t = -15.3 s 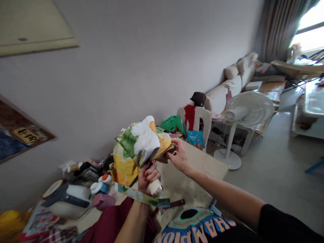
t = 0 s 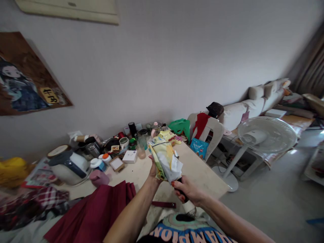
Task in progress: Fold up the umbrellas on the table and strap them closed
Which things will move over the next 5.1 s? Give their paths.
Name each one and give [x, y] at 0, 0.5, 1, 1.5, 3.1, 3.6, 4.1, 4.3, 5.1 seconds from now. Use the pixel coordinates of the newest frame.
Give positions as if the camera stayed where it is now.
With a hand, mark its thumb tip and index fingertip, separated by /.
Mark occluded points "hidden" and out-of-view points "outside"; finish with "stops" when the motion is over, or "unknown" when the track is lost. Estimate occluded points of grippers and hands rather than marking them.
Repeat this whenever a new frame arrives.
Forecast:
yellow floral umbrella: [169, 165] [171, 168] [170, 161] [170, 166] [176, 169] [178, 173] [173, 165] [171, 162] [172, 169]
left hand: [155, 154]/[169, 156] [165, 156]/[167, 157] [176, 160]/[173, 153] [169, 161]/[171, 157] [180, 181]/[180, 169] [186, 191]/[184, 181] unknown
right hand: [170, 183]/[175, 185] [177, 190]/[170, 187] [169, 183]/[170, 180] [167, 185]/[168, 182] [187, 148]/[180, 140] [175, 149]/[174, 147] [179, 160]/[178, 166] [178, 173]/[179, 176] [189, 168]/[192, 173]

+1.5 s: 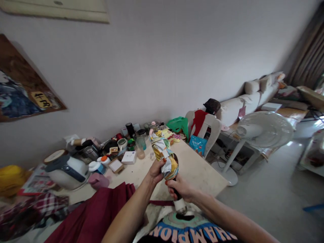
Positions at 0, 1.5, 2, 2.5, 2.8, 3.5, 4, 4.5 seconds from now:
yellow floral umbrella: [169, 165] [174, 168] [176, 171] [172, 164] [169, 161] [170, 168] [172, 176] [172, 168]
left hand: [166, 160]/[169, 156] [178, 179]/[178, 168] [185, 189]/[183, 179] unknown
right hand: [166, 184]/[167, 181] [184, 146]/[177, 139] [173, 148]/[172, 145] [177, 158]/[177, 164] [176, 171]/[178, 175] [187, 166]/[190, 171] [180, 166]/[181, 167] [174, 163]/[177, 167]

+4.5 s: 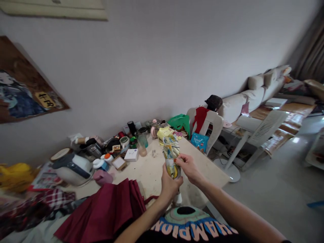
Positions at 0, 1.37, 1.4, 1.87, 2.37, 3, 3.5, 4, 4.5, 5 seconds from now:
yellow floral umbrella: [173, 164] [168, 166] [168, 166] [168, 168] [171, 165] [186, 159] [193, 157] [193, 156] [191, 156] [189, 155]
maroon umbrella: [106, 211] [106, 211] [106, 211] [106, 211] [106, 211] [106, 211] [111, 212] [110, 207] [132, 188] [161, 188]

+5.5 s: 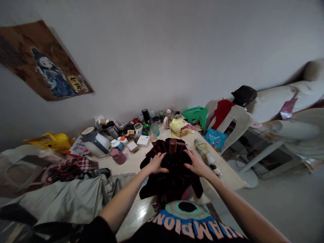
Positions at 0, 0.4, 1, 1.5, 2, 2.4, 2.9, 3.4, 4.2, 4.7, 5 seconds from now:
maroon umbrella: [172, 172] [165, 171] [169, 168] [168, 170] [167, 170] [168, 173] [166, 173] [170, 174] [168, 170] stops
left hand: [167, 171]/[165, 153] [164, 179]/[160, 153] [157, 172]/[157, 157] [164, 170]/[165, 154] [162, 169]/[161, 154] [168, 166]/[170, 154] [157, 160]/[157, 151] [166, 157]/[166, 144] [165, 180]/[152, 152] [177, 161]/[172, 146] [175, 155]/[174, 149]
right hand: [186, 163]/[184, 151] [179, 167]/[177, 145] [196, 156]/[194, 153] [185, 162]/[181, 144] [185, 157]/[183, 151] [175, 163]/[172, 153] [173, 157]/[173, 156] [170, 158]/[169, 153] [170, 156]/[170, 153] [169, 157]/[166, 151] [175, 155]/[172, 149]

